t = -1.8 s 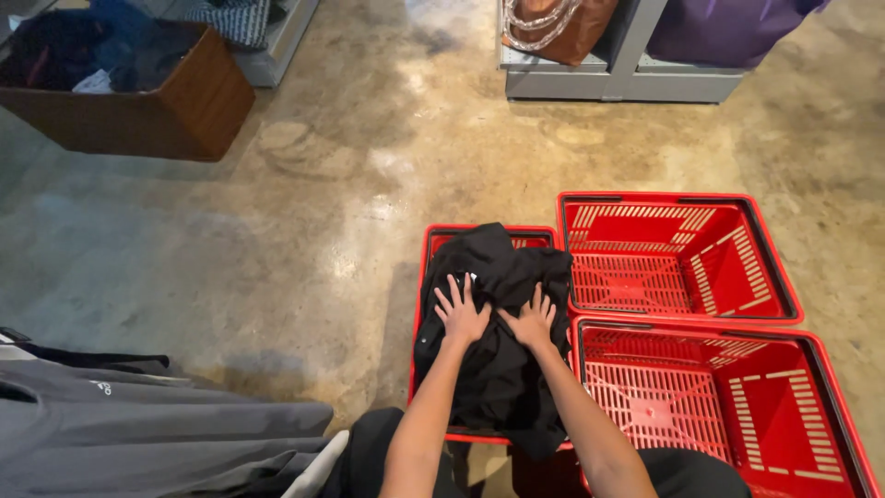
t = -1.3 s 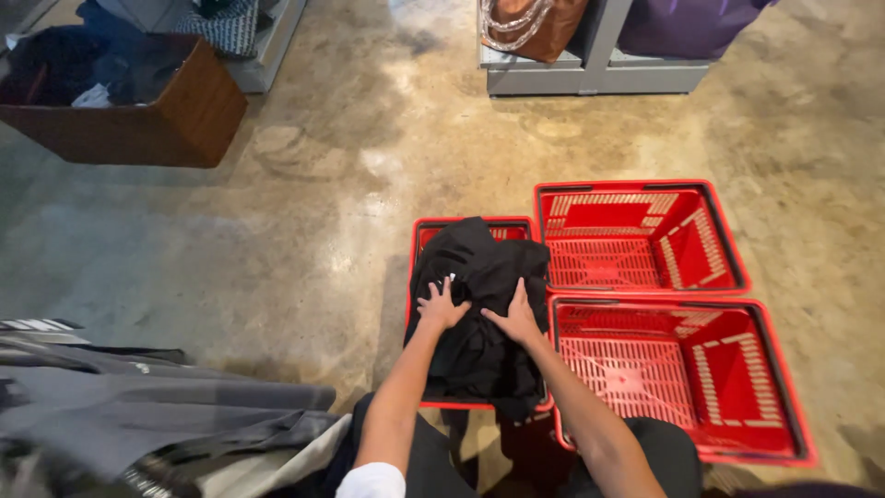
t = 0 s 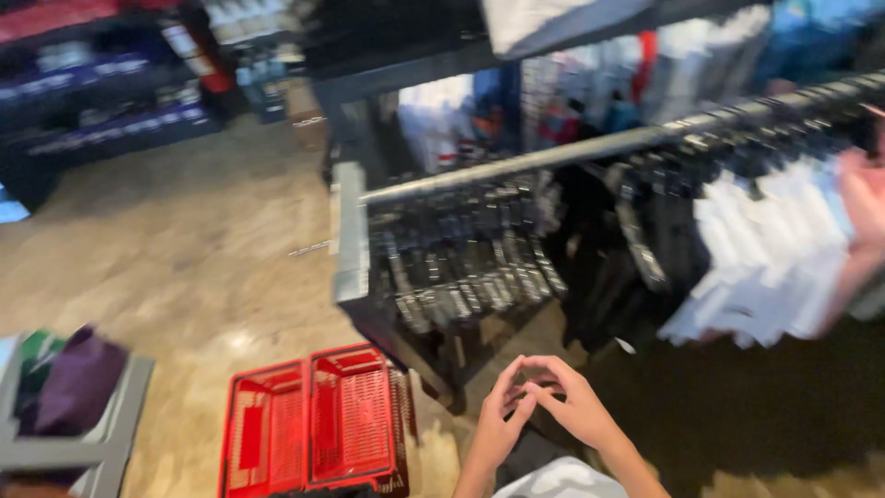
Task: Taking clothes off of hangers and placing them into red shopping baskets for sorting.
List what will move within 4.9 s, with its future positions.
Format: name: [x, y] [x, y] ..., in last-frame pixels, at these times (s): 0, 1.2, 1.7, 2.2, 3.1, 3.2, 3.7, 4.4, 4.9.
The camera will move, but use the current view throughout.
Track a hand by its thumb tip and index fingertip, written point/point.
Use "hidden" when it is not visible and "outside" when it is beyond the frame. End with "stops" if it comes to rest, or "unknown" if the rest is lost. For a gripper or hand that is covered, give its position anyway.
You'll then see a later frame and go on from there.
black hanger: [636, 238] [627, 232] [530, 232] [537, 253] stops
black polo shirt: hidden [665, 227] [665, 227] [605, 246] [616, 258] [617, 259] [621, 256] [615, 261] [624, 256]
left hand: [535, 396]/[523, 358] [647, 231]/[614, 207] [587, 251]/[541, 233] [597, 238]/[577, 230] [583, 243]/[588, 243] [595, 242]/[594, 242] [586, 227]/[585, 228] [583, 227]/[584, 231] [575, 232]/[568, 232]
right hand: [530, 389]/[525, 363] [627, 232]/[620, 210] [541, 253]/[535, 234] [593, 272]/[586, 258] [604, 224]/[604, 223] [608, 223]/[608, 222] [613, 222]/[610, 224] [613, 223]/[610, 224] [628, 204]/[628, 196]

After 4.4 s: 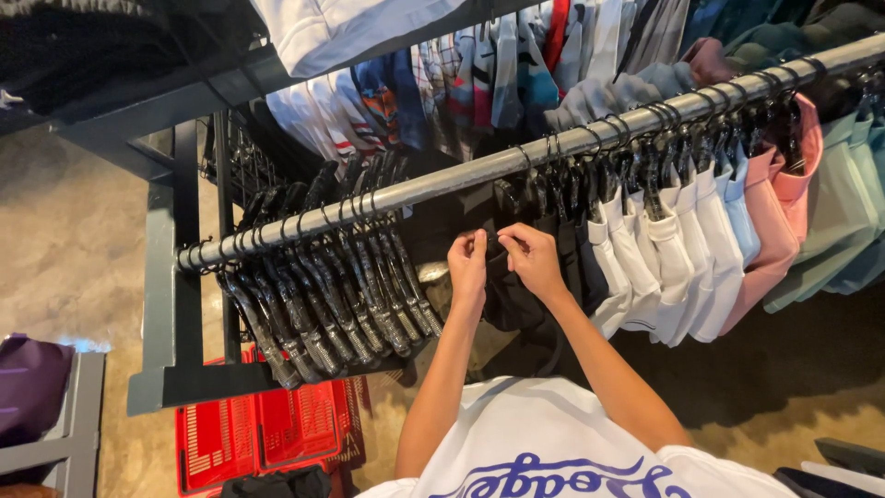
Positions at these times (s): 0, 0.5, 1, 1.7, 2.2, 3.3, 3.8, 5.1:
black polo shirt: [502, 284] [504, 285] [516, 282] [513, 325] [501, 376] [314, 437] outside [290, 490]
left hand: [481, 232]/[485, 233] [469, 241]/[464, 239] [537, 292]/[512, 252] [528, 381]/[526, 356] [495, 417]/[451, 350] outside outside [345, 459]/[316, 423]
right hand: [502, 238]/[499, 239] [508, 224]/[509, 213] [537, 297]/[534, 283] [529, 336]/[532, 350] [497, 384]/[492, 370] outside outside [350, 438]/[337, 411]

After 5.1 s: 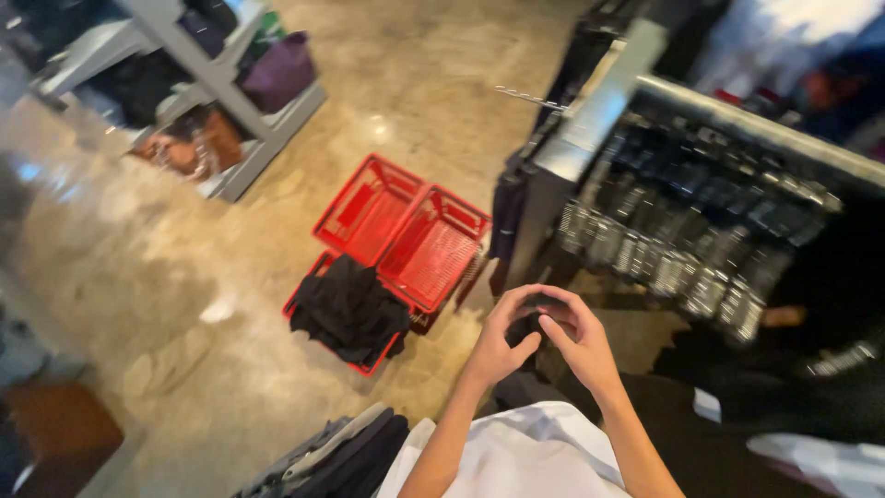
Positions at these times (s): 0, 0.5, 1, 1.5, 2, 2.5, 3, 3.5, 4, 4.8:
black hanger: [814, 308] [814, 308] [814, 308] outside [877, 319] [873, 346] outside outside outside [782, 273]
left hand: [536, 334]/[535, 288] [800, 431]/[818, 383] outside [853, 305]/[862, 278] [810, 285]/[832, 254] [823, 305]/[834, 323] [786, 342]/[780, 355] [805, 241]/[798, 227] [870, 436]/outside [818, 302]/[813, 303]
right hand: [542, 322]/[543, 292] [776, 407]/[797, 378] outside [836, 295]/outside [844, 338]/outside outside outside outside [868, 320]/[805, 303] [879, 313]/outside

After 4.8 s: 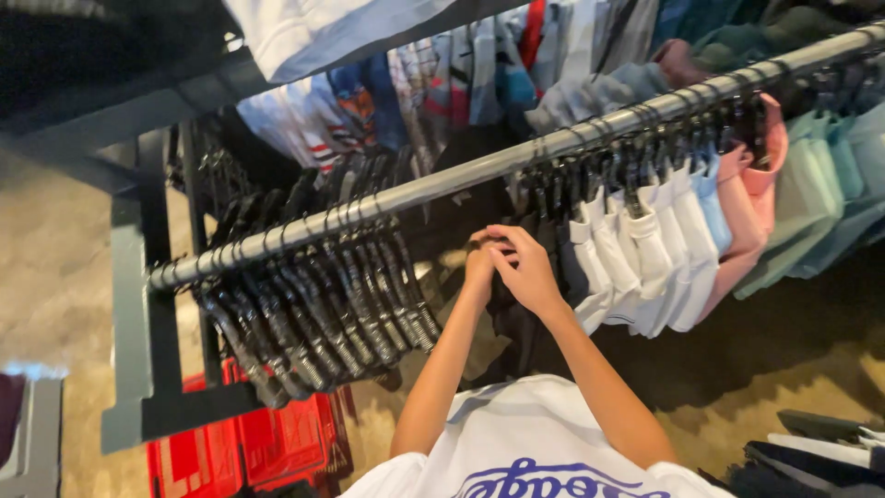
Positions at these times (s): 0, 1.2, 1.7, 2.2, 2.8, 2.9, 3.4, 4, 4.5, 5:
black polo shirt: [519, 304] [492, 265] [500, 263] [514, 266] [504, 312] [504, 316] [503, 305] [527, 377] [489, 410] [409, 416]
left hand: [503, 235]/[505, 234] [481, 228]/[481, 227] [484, 220]/[479, 221] [503, 241]/[488, 222] [504, 295]/[497, 276] [502, 312]/[499, 292] [530, 359]/[526, 333] [519, 360]/[497, 339] [467, 411]/[454, 399] [385, 479]/[378, 475]
right hand: [492, 248]/[491, 226] [489, 215]/[489, 217] [497, 213]/[497, 219] [523, 258]/[535, 239] [501, 306]/[502, 284] [501, 322]/[500, 297] [529, 315]/[525, 321] [541, 364]/[541, 366] [516, 439]/[489, 425] [400, 468]/[386, 465]

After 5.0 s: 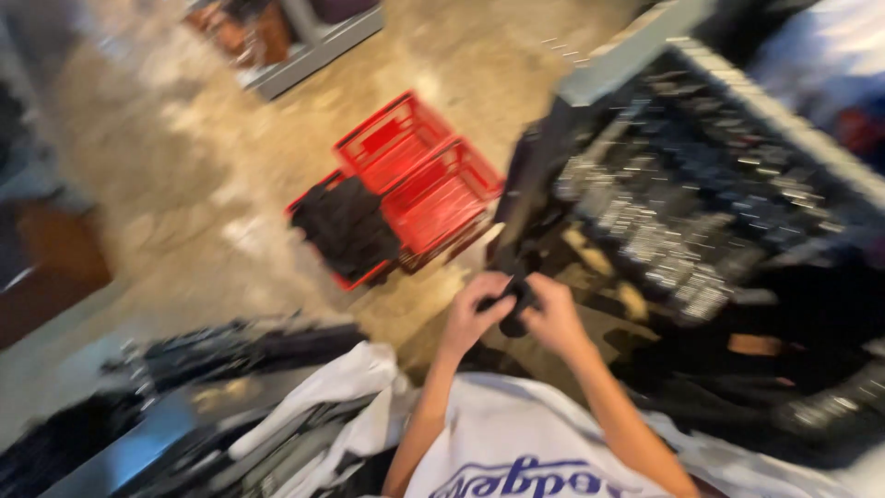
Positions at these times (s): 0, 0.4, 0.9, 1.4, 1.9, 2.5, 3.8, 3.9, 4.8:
black polo shirt: [514, 297] [424, 195] [309, 150] [461, 197] stops
black hanger: [875, 340] [875, 340] [875, 340] [875, 340] [875, 340] [875, 340] outside [872, 318] outside
left hand: [509, 303]/[508, 295] [417, 201]/[399, 173] [304, 170]/[291, 160] [383, 230]/[385, 225] [456, 211]/[459, 196] [670, 341]/[690, 331] [760, 352]/[777, 343] [768, 358]/[789, 345] [775, 310]/[782, 345]
right hand: [515, 312]/[513, 299] [443, 187]/[438, 177] [324, 143]/[323, 124] [396, 223]/[396, 221] [454, 211]/[449, 200] [671, 339]/[668, 334] [868, 302]/outside outside outside

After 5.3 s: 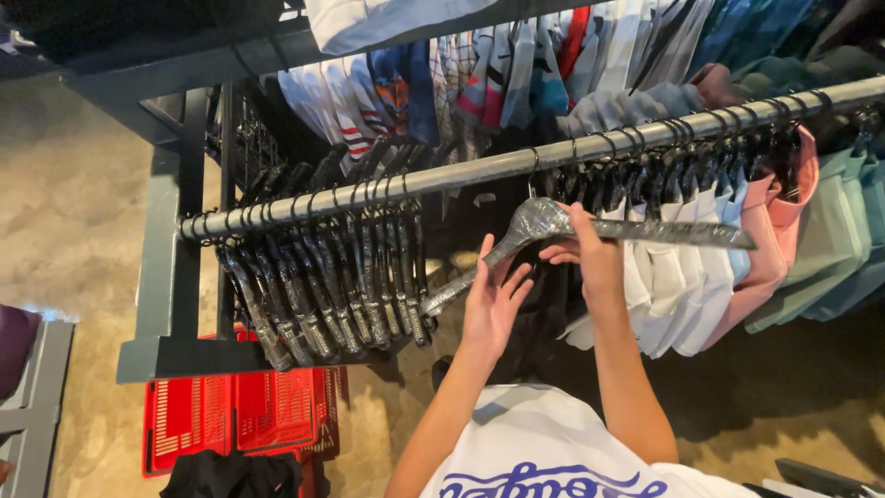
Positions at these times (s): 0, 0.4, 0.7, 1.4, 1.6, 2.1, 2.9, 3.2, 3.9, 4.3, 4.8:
black hanger: [541, 221] [504, 214] [530, 243] [440, 256] [436, 253] [436, 253] [436, 253] [436, 253] [436, 253] hidden hidden
black polo shirt: hidden hidden hidden [553, 262] [553, 262] [556, 257] [559, 305] [536, 352] [421, 436] [308, 479] [190, 479]
left hand: [478, 263]/[487, 237] [452, 222]/[432, 186] [501, 242]/[511, 193] [506, 305]/[500, 290] [505, 296]/[504, 287] [531, 242]/[523, 219] [584, 351]/[578, 336] [539, 369]/[541, 355] [414, 388]/[410, 364] [308, 463]/[297, 461] [206, 463]/[190, 454]
right hand: [578, 208]/[556, 206] [550, 225]/[517, 230] [508, 236]/[490, 238] [450, 238]/[448, 224] [486, 242]/[498, 215] [520, 295]/[531, 291] [567, 344]/[558, 312] [549, 365]/[538, 336] [428, 402]/[415, 406] [308, 437]/[308, 447] [210, 431]/[189, 436]

